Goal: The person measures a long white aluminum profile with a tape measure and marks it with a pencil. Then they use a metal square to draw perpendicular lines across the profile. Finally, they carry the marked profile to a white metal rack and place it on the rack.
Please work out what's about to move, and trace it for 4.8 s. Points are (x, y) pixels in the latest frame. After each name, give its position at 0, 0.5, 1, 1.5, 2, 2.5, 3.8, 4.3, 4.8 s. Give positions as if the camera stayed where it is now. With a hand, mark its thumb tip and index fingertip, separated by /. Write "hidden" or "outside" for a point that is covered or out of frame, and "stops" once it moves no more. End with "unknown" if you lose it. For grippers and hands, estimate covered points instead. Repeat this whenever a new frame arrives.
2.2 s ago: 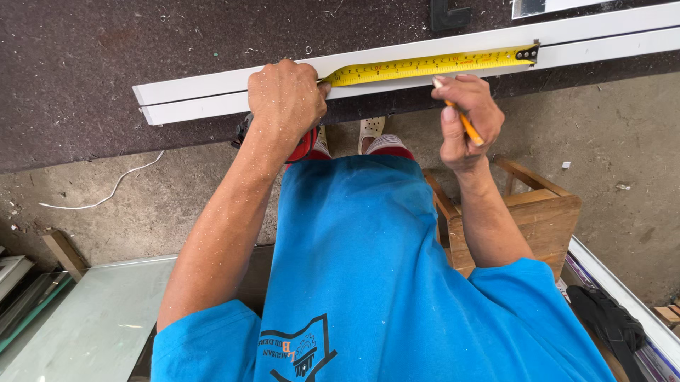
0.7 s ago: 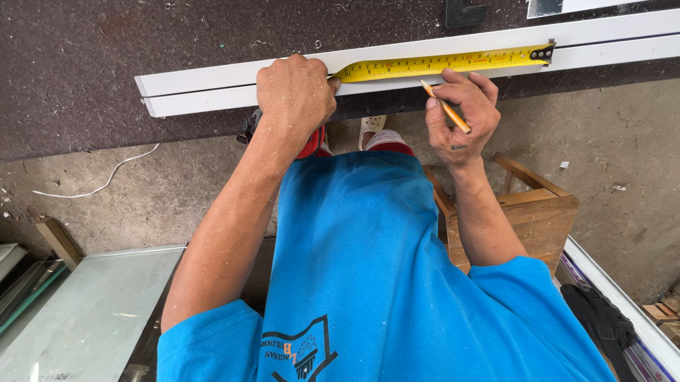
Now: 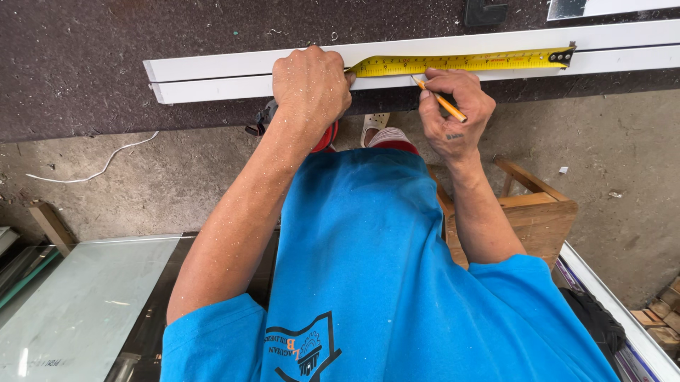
red tape measure with yellow blade: (402, 65) (401, 66) (401, 65) (337, 49) (296, 43) (294, 46) (356, 73) (362, 67) (365, 72)
orange pencil: (442, 101) (441, 101) (440, 99) (486, 118) (376, 114) (361, 110) (494, 54) (479, 51) (476, 56)
left hand: (351, 78)/(331, 80) (352, 78)/(331, 78) (350, 77)/(331, 78) (305, 78)/(294, 89) (282, 67)/(277, 91) (279, 69)/(279, 85) (292, 87)/(282, 84) (301, 81)/(282, 85) (301, 91)/(282, 93)
right hand: (427, 90)/(427, 86) (426, 90)/(425, 87) (425, 88)/(423, 85) (485, 129)/(472, 101) (355, 109)/(370, 105) (326, 98)/(338, 86) (443, 69)/(477, 46) (442, 77)/(455, 61) (446, 80)/(457, 61)

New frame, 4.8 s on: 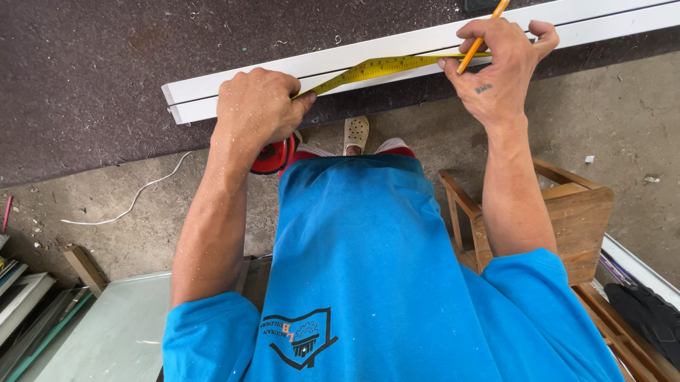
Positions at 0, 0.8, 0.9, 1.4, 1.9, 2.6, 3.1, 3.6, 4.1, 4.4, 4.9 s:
orange pencil: (481, 37) (479, 38) (477, 40) (501, 37) (478, 86) (438, 97) (423, 107) (422, 107) (422, 105) (419, 102) (421, 98)
left hand: (311, 96)/(292, 102) (309, 86)/(290, 90) (308, 87)/(288, 88) (310, 85)/(288, 81) (312, 86)/(288, 85) stops
right hand: (453, 67)/(462, 45) (450, 64)/(460, 43) (448, 66)/(460, 43) (451, 57)/(477, 29) (475, 77)/(457, 71) (424, 84)/(427, 82) (411, 96)/(413, 94) (411, 96)/(412, 91) (411, 95)/(412, 90) (408, 93)/(411, 89) (409, 85)/(412, 85)

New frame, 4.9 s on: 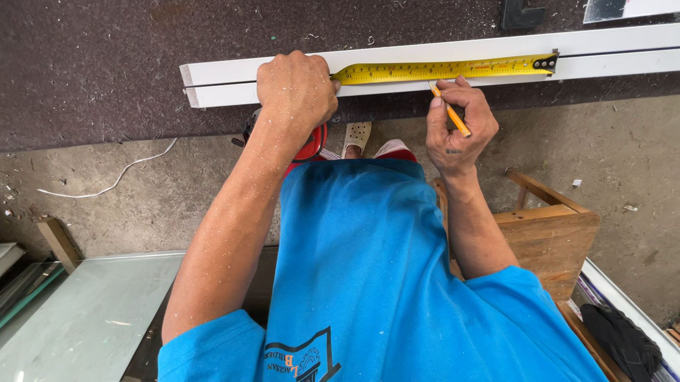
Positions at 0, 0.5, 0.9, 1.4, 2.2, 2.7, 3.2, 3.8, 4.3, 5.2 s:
red tape measure with yellow blade: (393, 72) (391, 69) (390, 71) (390, 71) (378, 73) (318, 75) (335, 77) (342, 75) (340, 76) (348, 81)
orange pencil: (450, 110) (435, 113) (428, 101) (426, 102) (508, 44) (441, 49) (440, 56) (451, 57) (452, 59) (465, 71)
left hand: (334, 86)/(314, 84) (336, 84)/(316, 80) (337, 86)/(317, 80) (336, 85)/(315, 81) (330, 92)/(314, 83) (260, 90)/(244, 83) (280, 93)/(257, 91) (289, 90)/(266, 95) (292, 91)/(269, 93) (292, 93)/(270, 89)
right hand: (440, 96)/(443, 96) (421, 101)/(425, 99) (413, 91)/(415, 91) (411, 91)/(410, 90) (473, 61)/(480, 55) (411, 76)/(418, 73) (412, 76)/(417, 76) (424, 78)/(426, 74) (426, 78)/(430, 77) (421, 72)/(432, 59)

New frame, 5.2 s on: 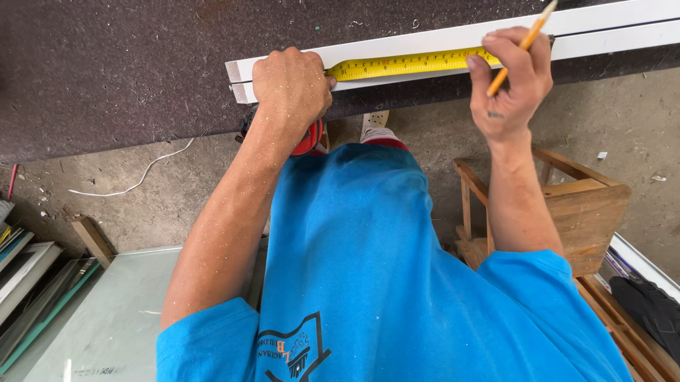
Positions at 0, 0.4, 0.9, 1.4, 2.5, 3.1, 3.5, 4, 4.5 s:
red tape measure with yellow blade: (388, 66) (388, 64) (387, 62) (387, 62) (384, 62) (385, 62) (386, 61) (384, 60) (360, 67)
orange pencil: (521, 50) (494, 70) (494, 65) (478, 85) (425, 94) (421, 93) (421, 96) (492, 58) (457, 43)
left hand: (332, 82)/(310, 80) (333, 81)/(310, 80) (332, 80)/(309, 78) (331, 79)/(310, 78) (331, 81)/(311, 78) (331, 81)/(312, 78) (332, 80)/(312, 77) (331, 81)/(311, 77) (311, 84)/(296, 75)
right hand: (472, 54)/(485, 39) (488, 93)/(479, 51) (491, 81)/(490, 41) (466, 77)/(463, 68) (410, 87)/(412, 83) (405, 87)/(407, 83) (405, 89)/(405, 83) (468, 59)/(465, 38) (435, 61)/(435, 54)

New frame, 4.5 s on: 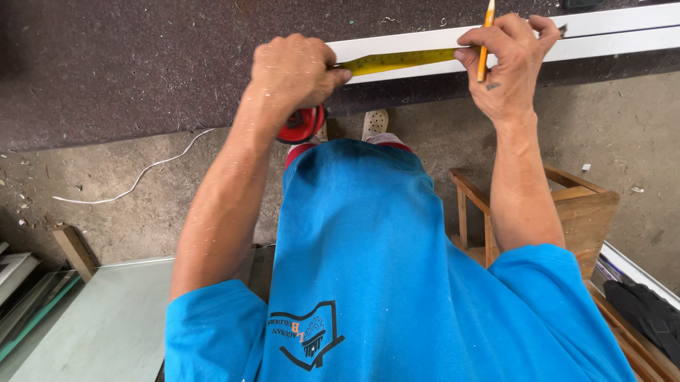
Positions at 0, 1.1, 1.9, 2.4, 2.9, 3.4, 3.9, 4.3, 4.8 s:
orange pencil: (486, 39) (466, 49) (471, 51) (487, 80) (425, 91) (420, 93) (399, 91) stops
left hand: (346, 74)/(329, 67) (336, 73)/(313, 73) (332, 74)/(311, 70) (331, 75)/(310, 71) (331, 76)/(313, 70) (329, 78)/(316, 66) (326, 80)/(316, 69) (329, 80)/(316, 69) (327, 75)/(314, 68)
right hand: (464, 57)/(464, 49) (449, 55)/(447, 58) (447, 54)/(450, 48) (484, 79)/(475, 50) (411, 92)/(403, 77) (405, 81)/(408, 70) (382, 81)/(383, 81) stops

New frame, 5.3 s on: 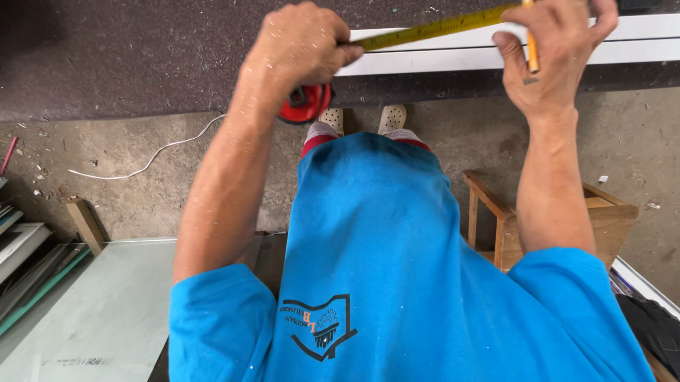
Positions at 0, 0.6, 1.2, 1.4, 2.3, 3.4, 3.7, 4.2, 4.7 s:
red tape measure with yellow blade: (398, 37) (373, 56) (373, 55) (373, 55) (378, 54) stops
orange pencil: (530, 40) (461, 56) (464, 56) (464, 56) (460, 82) (390, 90) (392, 88) (390, 88) (407, 82)
left hand: (360, 49)/(343, 46) (321, 70)/(307, 60) (323, 67)/(308, 57) (325, 67)/(311, 56) stops
right hand: (502, 41)/(510, 24) (436, 55)/(440, 56) (438, 57)/(439, 54) (438, 55)/(442, 55) (442, 64)/(436, 58) (371, 78)/(374, 76) (371, 76)/(375, 76) (370, 75)/(373, 74) (382, 73)/(386, 74)

